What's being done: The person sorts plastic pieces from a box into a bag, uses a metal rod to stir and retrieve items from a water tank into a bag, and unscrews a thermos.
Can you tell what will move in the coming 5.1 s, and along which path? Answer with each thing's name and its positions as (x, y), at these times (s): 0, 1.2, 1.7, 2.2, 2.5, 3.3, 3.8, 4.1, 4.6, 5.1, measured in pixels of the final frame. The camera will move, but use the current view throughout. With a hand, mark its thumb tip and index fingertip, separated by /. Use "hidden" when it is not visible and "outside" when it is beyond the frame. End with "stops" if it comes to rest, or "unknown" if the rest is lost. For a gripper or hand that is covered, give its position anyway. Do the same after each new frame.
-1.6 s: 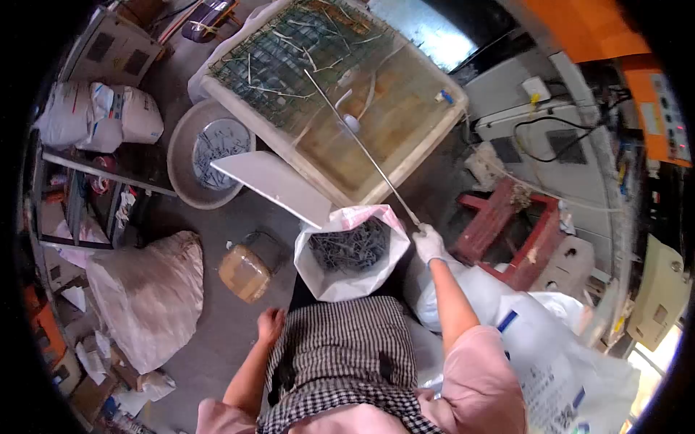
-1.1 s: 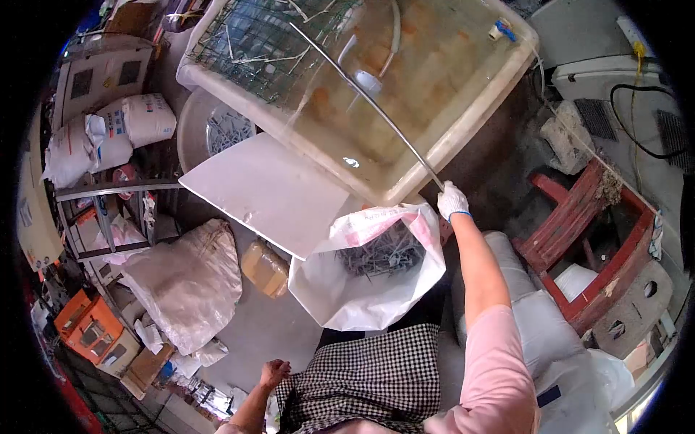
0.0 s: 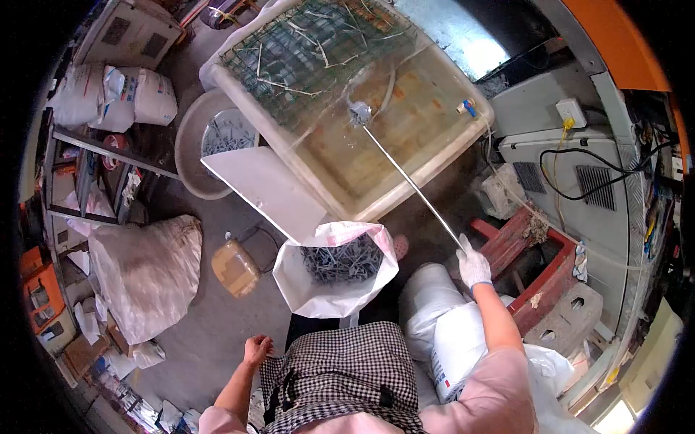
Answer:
long metal rod: (410, 182) (399, 155) (381, 159) (341, 127) stops
white work glove: (474, 266) (451, 245) (449, 271) (430, 282) (375, 361) (217, 420) (161, 390) (130, 371) (111, 360) (84, 286)
left hand: (269, 338)/(272, 342) (280, 339)/(282, 344) (284, 337)/(286, 341) (258, 328)/(260, 330) (199, 296)/(197, 302) (189, 396)/(195, 391) (143, 367)/(148, 368) (115, 348)/(120, 349) (95, 324)/(98, 324) (71, 269)/(73, 272)
right hand: (460, 252)/(463, 235) (439, 229)/(443, 217) (437, 255)/(441, 239) (417, 271)/(422, 264) (371, 350)/(372, 344) (206, 415)/(191, 404) (141, 378)/(139, 375) (115, 359)/(114, 354) (102, 362)/(90, 355) (107, 331)/(108, 321)

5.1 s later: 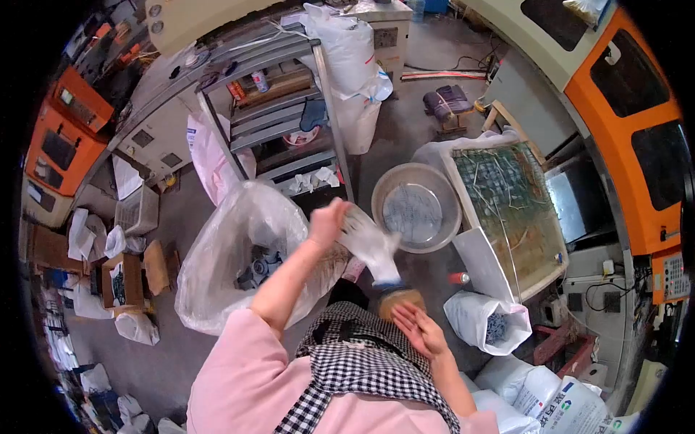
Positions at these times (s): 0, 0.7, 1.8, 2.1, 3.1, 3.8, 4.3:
white work glove: (370, 243) (291, 133) hidden hidden hidden hidden hidden
left hand: (348, 206)/(340, 210) (290, 119)/(289, 119) (316, 146)/(311, 136) (360, 261)/(367, 252) (403, 414)/(408, 403) unknown
right hand: (418, 313)/(405, 303) (425, 322)/(422, 323) (379, 335)/(387, 335) (355, 349)/(357, 351) outside/(348, 432) outside outside

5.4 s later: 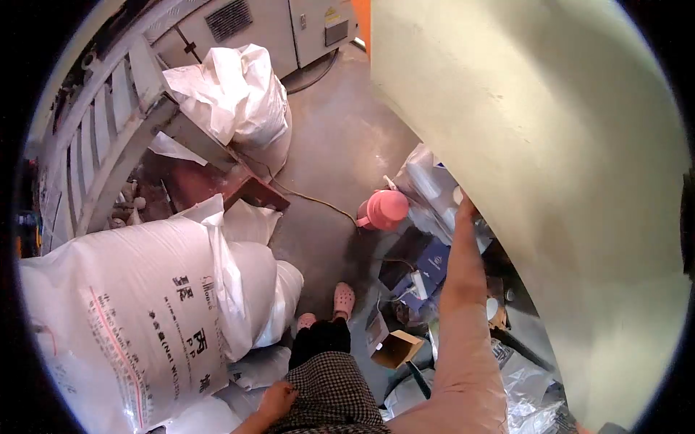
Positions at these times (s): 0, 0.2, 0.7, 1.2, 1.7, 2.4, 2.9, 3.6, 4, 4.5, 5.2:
glass thermos bottle with white drink: hidden hidden (378, 323) outside hidden outside hidden hidden hidden hidden hidden
left hand: (296, 394)/(289, 389) (295, 386)/(290, 382) outside/(347, 409) outside unknown
right hand: (470, 180)/(480, 186) (467, 178)/(482, 184) (362, 346)/(390, 309) outside outside outside unknown

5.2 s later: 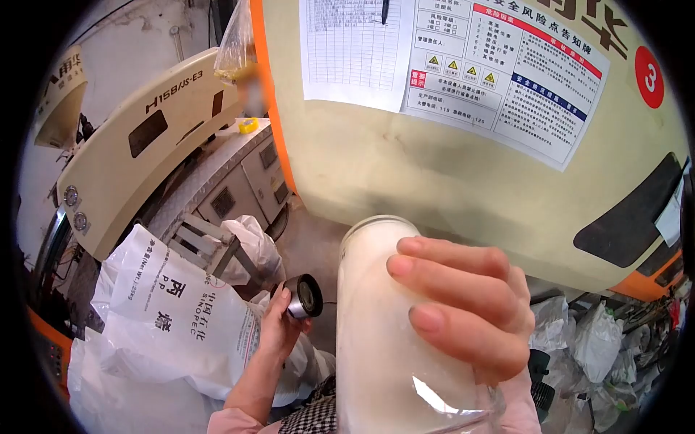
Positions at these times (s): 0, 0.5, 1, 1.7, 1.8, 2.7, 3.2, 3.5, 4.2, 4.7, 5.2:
glass thermos bottle with white drink: (402, 330) (406, 333) (423, 331) (426, 336) (424, 336) (411, 325) (406, 317) (399, 323) (393, 325) (400, 328) (419, 341)
right hand: (383, 342)/(414, 308) (404, 312)/(409, 298) (401, 345)/(435, 321) (426, 320)/(431, 293) (426, 324)/(426, 285) (409, 306)/(415, 290) (381, 326)/(426, 304) (387, 314)/(403, 297) (387, 309)/(390, 271) (381, 322)/(416, 306) (396, 348)/(441, 333)

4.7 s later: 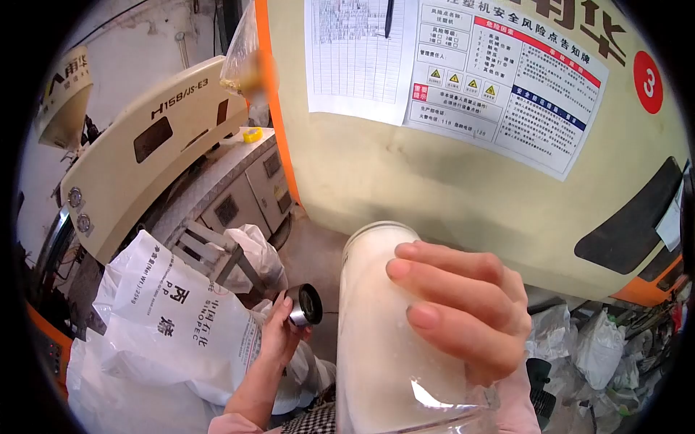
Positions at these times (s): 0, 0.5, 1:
glass thermos bottle with white drink: (402, 333) (419, 344) (403, 350)
left hand: (285, 295)/(299, 293) (285, 297)/(299, 294) (275, 292)/(286, 282)
right hand: (383, 329)/(416, 313) (398, 352)/(439, 336) (396, 337)/(400, 298)

